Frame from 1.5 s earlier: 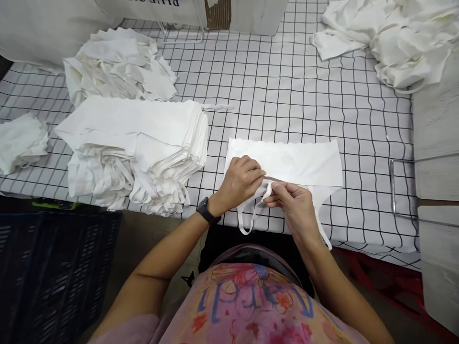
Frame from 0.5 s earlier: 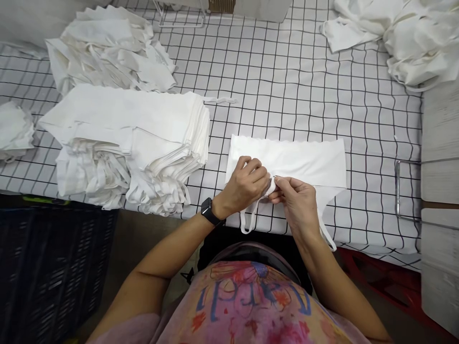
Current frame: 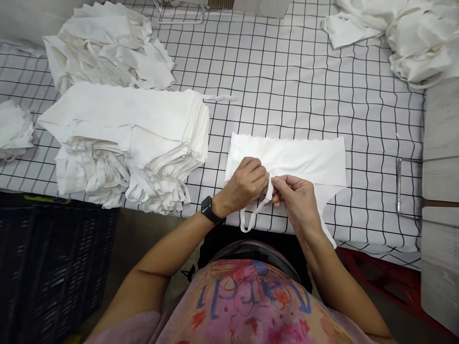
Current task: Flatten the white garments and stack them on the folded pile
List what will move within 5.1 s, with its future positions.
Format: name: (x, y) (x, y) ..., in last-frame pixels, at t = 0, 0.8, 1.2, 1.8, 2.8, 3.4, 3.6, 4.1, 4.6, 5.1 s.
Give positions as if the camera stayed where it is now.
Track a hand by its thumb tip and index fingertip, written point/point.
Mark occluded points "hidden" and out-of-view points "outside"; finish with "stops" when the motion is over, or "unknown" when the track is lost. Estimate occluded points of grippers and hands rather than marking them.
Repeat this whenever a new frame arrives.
left hand: (269, 178)/(265, 186) (266, 174)/(267, 180) (266, 174)/(265, 182) (266, 175)/(265, 181) (267, 173)/(267, 179) (266, 171)/(268, 174) (267, 170)/(268, 174) (268, 171)/(268, 175) (267, 172)/(268, 176) (266, 173)/(267, 179)

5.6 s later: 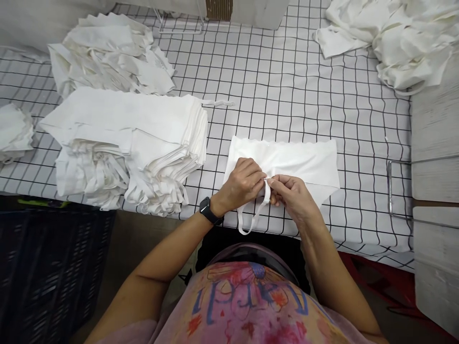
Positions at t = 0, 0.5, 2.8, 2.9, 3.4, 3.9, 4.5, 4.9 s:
white strappy camisole top: (285, 169) (284, 169) (162, 298) (152, 305) (41, 253) outside outside outside
left hand: (264, 176)/(264, 181) (261, 175)/(261, 181) outside outside/(76, 329) unknown
right hand: (265, 179)/(269, 192) (263, 189)/(263, 199) outside/(105, 337) unknown

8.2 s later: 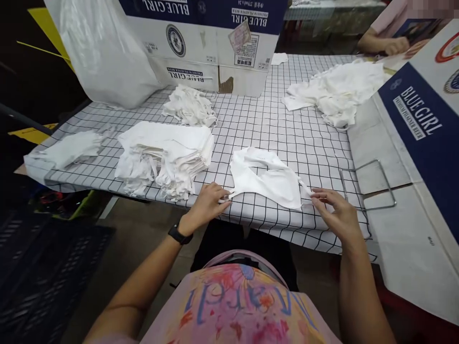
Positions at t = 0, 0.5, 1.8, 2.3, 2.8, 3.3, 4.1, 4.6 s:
white strappy camisole top: (265, 178) (263, 180) (274, 174) (268, 180) (272, 176) (279, 170) (279, 160) (267, 181)
left hand: (231, 203)/(232, 197) (239, 159)/(250, 160) (228, 160)/(227, 164) (232, 166)/(231, 171) (234, 156)/(231, 160) (232, 143)/(229, 148) (232, 161)/(232, 160) (229, 203)/(234, 202)
right hand: (313, 199)/(311, 198) (278, 166)/(268, 161) (322, 164)/(322, 166) (297, 175)/(300, 181) (314, 176)/(316, 177) (326, 161)/(330, 165) (332, 160)/(329, 167) (310, 196)/(311, 196)

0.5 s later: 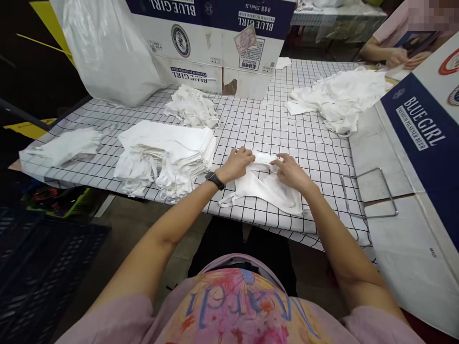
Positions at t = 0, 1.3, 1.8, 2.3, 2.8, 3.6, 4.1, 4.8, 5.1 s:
white strappy camisole top: (264, 183) (276, 179) (270, 184) (275, 180) (282, 175) (283, 165) (268, 185) stops
left hand: (241, 162)/(252, 163) (230, 163)/(229, 167) (234, 169)/(232, 173) (237, 159)/(233, 163) (236, 147)/(233, 152) (235, 165)/(235, 164) (230, 206)/(235, 205) (234, 207)/(237, 207) (247, 217)/(251, 217)
right hand: (279, 170)/(269, 165) (324, 170)/(324, 172) (299, 180)/(301, 186) (317, 182)/(318, 183) (330, 167)/(332, 172) (335, 167)/(332, 173) (311, 202)/(312, 202) (252, 214)/(250, 216) (249, 205)/(249, 213)

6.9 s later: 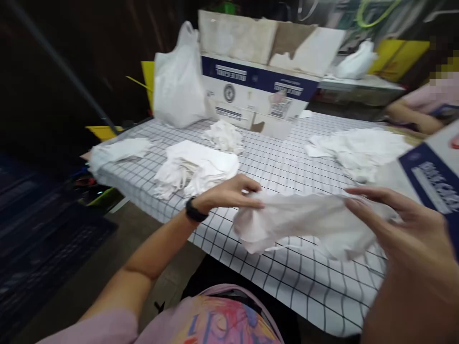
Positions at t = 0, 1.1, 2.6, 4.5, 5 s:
white strappy camisole top: (308, 222) (305, 191) (301, 199) (389, 147) (291, 217)
left hand: (271, 209)/(259, 207) (258, 165)/(260, 154) (253, 163)/(262, 165) (233, 56)/(255, 40) (248, 174)/(247, 169)
right hand: (351, 203)/(356, 196) (356, 187)/(356, 177) (348, 204)/(342, 191) unknown

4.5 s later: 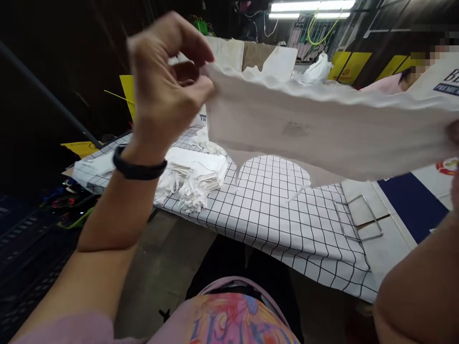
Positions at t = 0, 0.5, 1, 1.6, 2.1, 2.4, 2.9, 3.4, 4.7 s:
white strappy camisole top: (316, 132) (271, 200) (266, 191) stops
left hand: (203, 78)/(216, 69) (231, 169)/(231, 165) (236, 172)/(240, 168) (279, 187)/(287, 187) (292, 195)/(300, 191) (292, 196)/(302, 192) (293, 199)/(303, 193) (301, 214)/(305, 203) (304, 217)/(306, 201)

